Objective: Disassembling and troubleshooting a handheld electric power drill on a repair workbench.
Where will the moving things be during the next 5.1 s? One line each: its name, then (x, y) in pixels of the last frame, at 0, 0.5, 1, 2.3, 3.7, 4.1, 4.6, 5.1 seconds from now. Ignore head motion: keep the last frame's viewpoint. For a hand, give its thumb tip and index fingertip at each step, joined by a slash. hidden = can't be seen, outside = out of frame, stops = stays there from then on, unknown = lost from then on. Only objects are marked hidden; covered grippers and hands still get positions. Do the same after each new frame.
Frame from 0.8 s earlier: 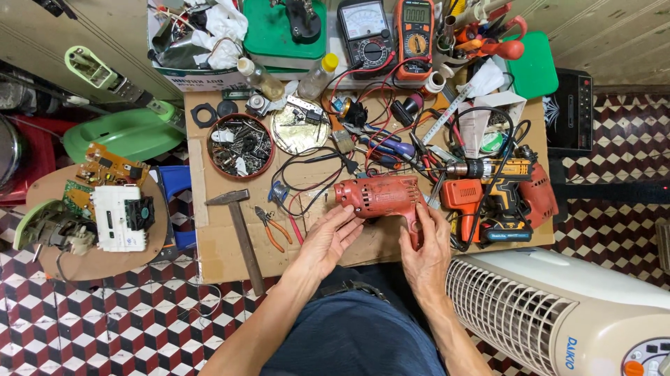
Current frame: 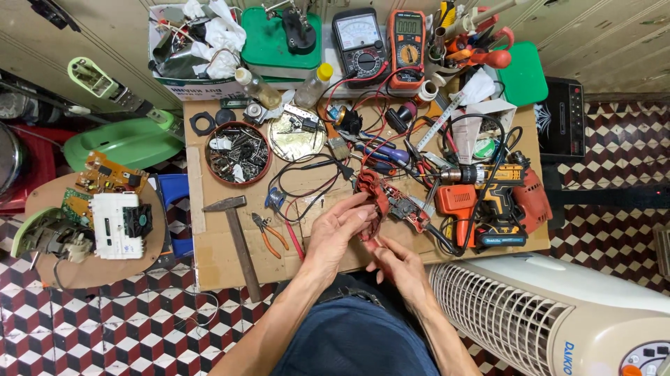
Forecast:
red drill housing half: (372, 204) (363, 226) (360, 223) (339, 198) (300, 231) (322, 196) (318, 144) (300, 157)
left hand: (363, 213)/(365, 195) (365, 211)/(365, 197) (365, 203)/(360, 194) (326, 238)/(326, 234) (324, 243)/(332, 237) (331, 220)/(341, 214) (314, 175)/(309, 163) (297, 183)/(291, 163)
right hand: (379, 248)/(377, 233) (372, 257)/(360, 248) (372, 251)/(357, 245) (350, 241)/(343, 238) (330, 259)/(347, 227) (342, 223)/(359, 203) (365, 238)/(386, 214) (442, 252)/(452, 240)

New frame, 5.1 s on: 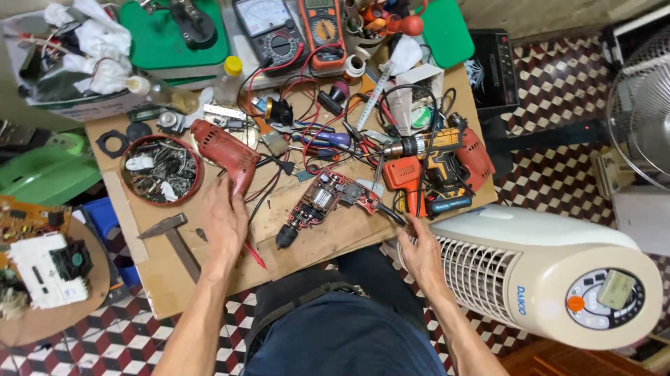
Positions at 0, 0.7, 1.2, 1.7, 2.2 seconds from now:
left hand: (238, 195)/(226, 175) (337, 244)/(335, 240) (351, 209)/(355, 210) stops
right hand: (399, 230)/(407, 215) (368, 219)/(371, 202) (380, 216)/(371, 210) (382, 211)/(371, 208) (367, 200)/(366, 205)

